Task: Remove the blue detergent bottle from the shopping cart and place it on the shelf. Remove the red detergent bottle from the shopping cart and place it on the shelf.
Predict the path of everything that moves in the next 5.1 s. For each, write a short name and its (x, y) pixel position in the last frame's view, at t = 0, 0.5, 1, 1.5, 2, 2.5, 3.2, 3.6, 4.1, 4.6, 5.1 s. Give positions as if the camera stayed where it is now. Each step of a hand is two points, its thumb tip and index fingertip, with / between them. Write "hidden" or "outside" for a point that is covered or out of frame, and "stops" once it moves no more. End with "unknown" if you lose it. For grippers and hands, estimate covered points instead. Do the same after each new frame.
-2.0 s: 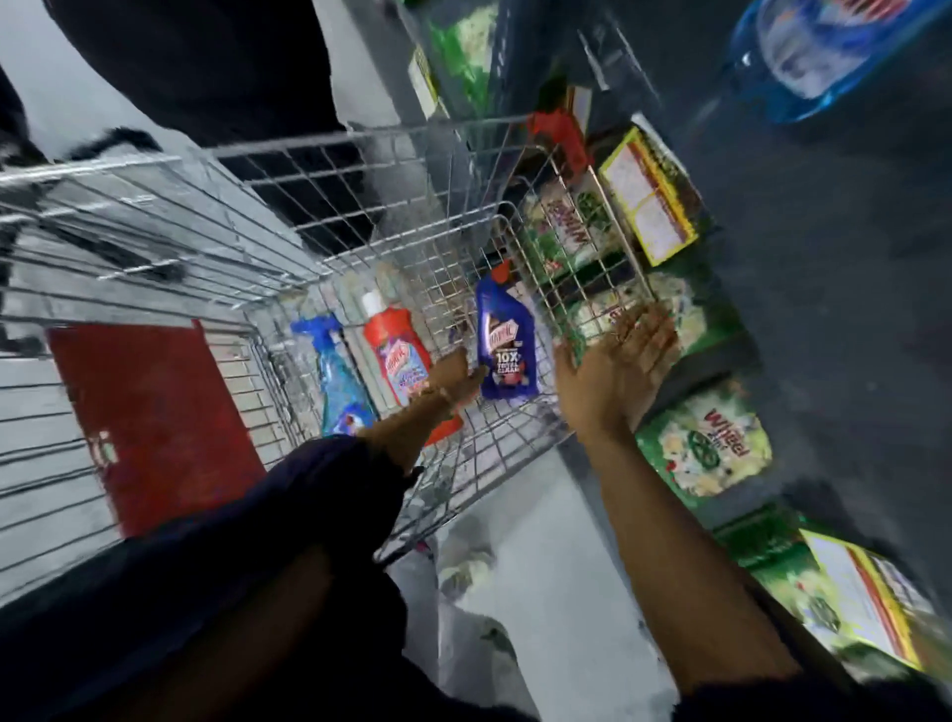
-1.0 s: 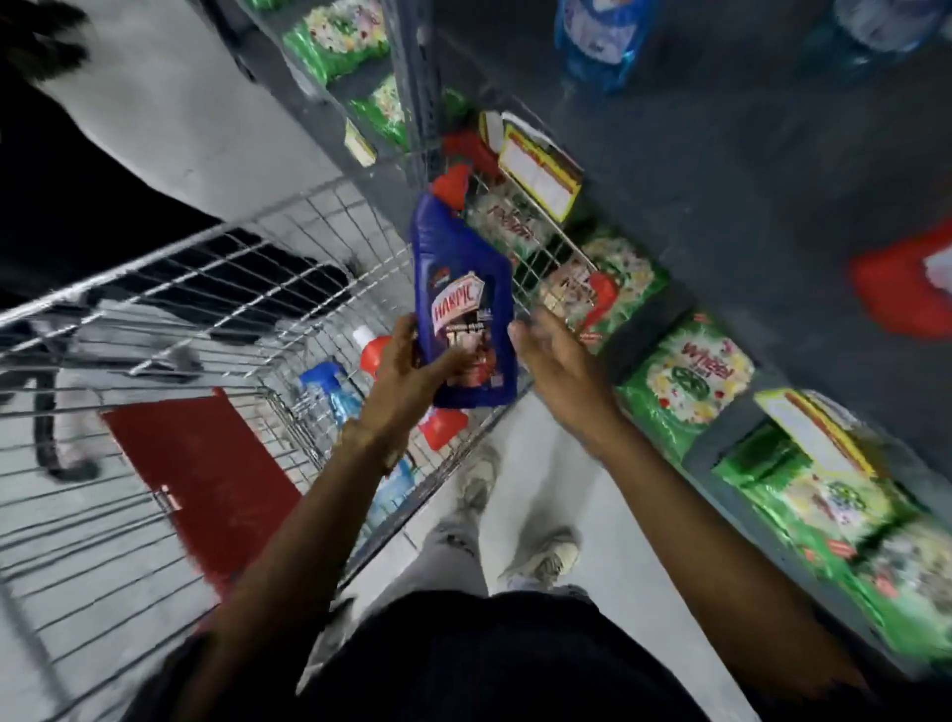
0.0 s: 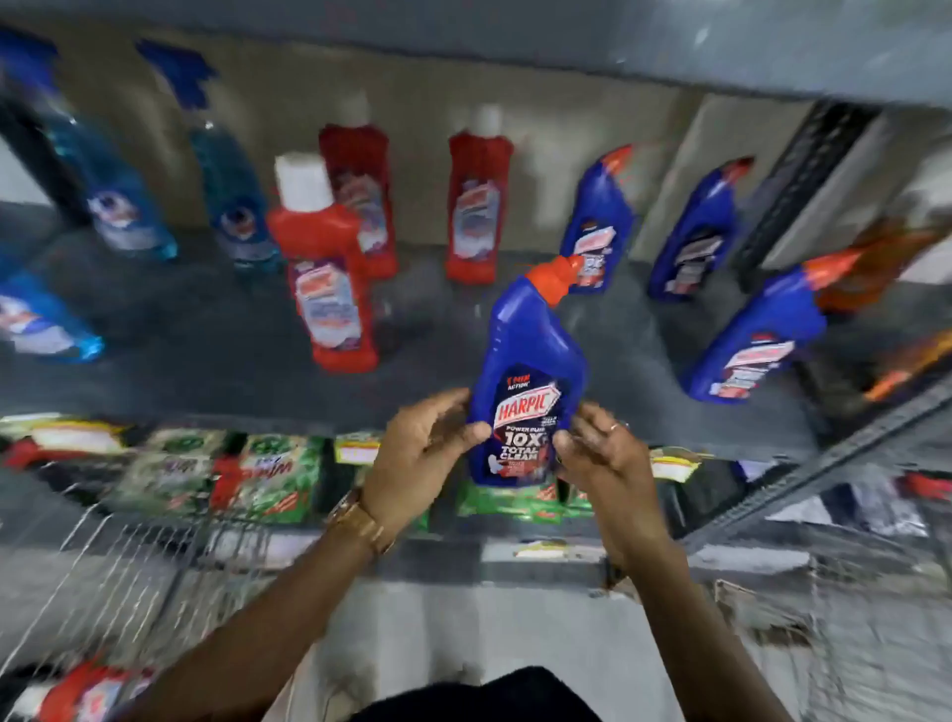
dark blue Harpic bottle: (527, 387) (603, 334) (605, 331) (619, 344) stops
red Harpic bottle with white cap: (86, 697) (86, 697) (86, 697) (86, 697) (86, 697) (116, 695) outside (168, 551) (407, 421) (486, 302) (486, 294)
left hand: (490, 429)/(495, 397) (582, 359)/(573, 333) (591, 355)/(580, 328) (475, 376)/(471, 359) (57, 658)/(67, 667) (121, 681)/(123, 716) outside (108, 574)/(148, 550) (359, 437)/(382, 412) (471, 303)/(477, 296) (472, 299)/(476, 288)
right hand: (550, 438)/(552, 407) (637, 371)/(651, 339) (640, 360)/(650, 332) (531, 443)/(550, 406) (104, 571)/(111, 535) (99, 584)/(150, 540) (46, 579)/(46, 590) (182, 556)/(188, 549) (422, 451)/(409, 430) (503, 331)/(500, 314) (501, 316)/(500, 289)

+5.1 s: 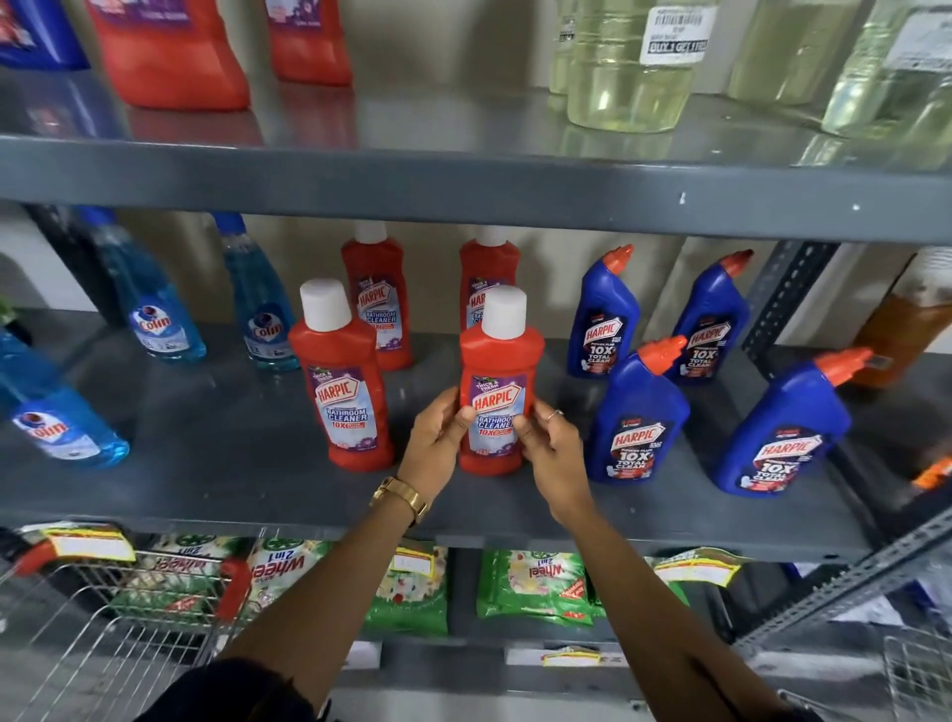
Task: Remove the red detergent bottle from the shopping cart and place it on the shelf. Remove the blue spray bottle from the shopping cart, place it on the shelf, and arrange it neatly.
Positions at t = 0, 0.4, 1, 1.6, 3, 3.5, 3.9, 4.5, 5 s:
red Harpic bottle with white cap: (497, 392) (499, 391) (529, 397) (529, 397) (529, 397) (529, 397) (529, 397) (519, 397) (504, 394)
blue Colin spray bottle: outside outside outside outside (98, 530) (200, 389) (213, 384) (214, 389) (202, 390)
left hand: (483, 403)/(486, 390) (474, 412)/(480, 393) (127, 690)/(150, 674) outside (92, 603)/(105, 558) (185, 445)/(180, 407) (225, 455)/(141, 411) (268, 457)/(159, 410) (270, 447)/(156, 413)
right hand: (512, 417)/(509, 391) (513, 420)/(512, 395) (206, 674)/(206, 630) outside (156, 583)/(147, 558) (229, 443)/(232, 415) (264, 459)/(275, 441) (435, 462)/(534, 423) (437, 458)/(518, 424)

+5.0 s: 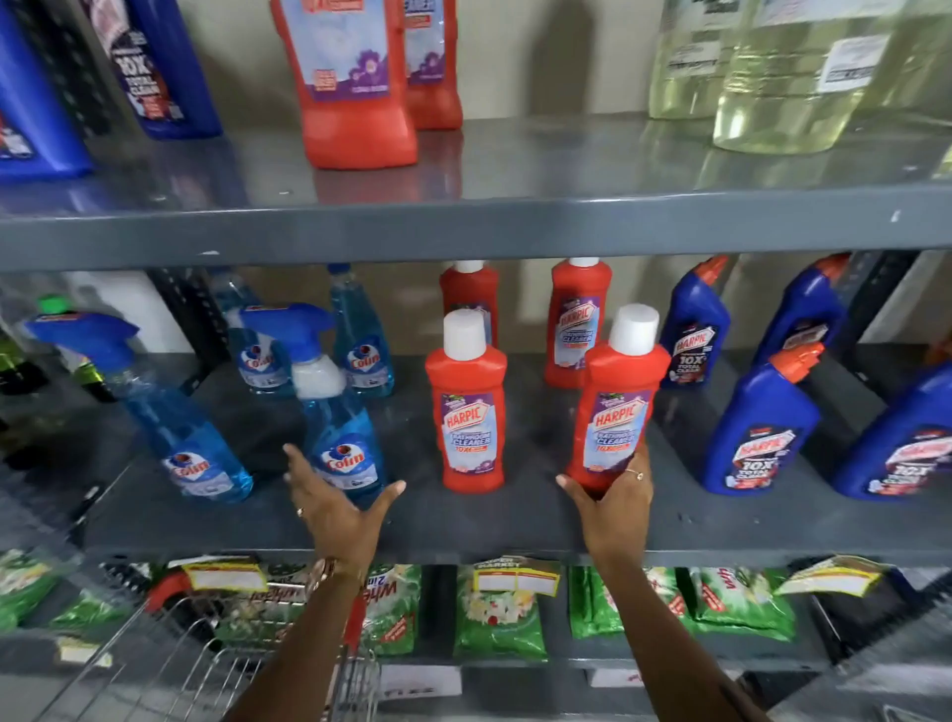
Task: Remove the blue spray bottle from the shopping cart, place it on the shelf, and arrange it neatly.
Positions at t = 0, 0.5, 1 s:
left hand: (402, 474)/(293, 446) (521, 468)/(416, 437) (519, 477)/(436, 442)
right hand: (556, 477)/(631, 439) (683, 464)/(819, 464) (694, 467)/(786, 432)

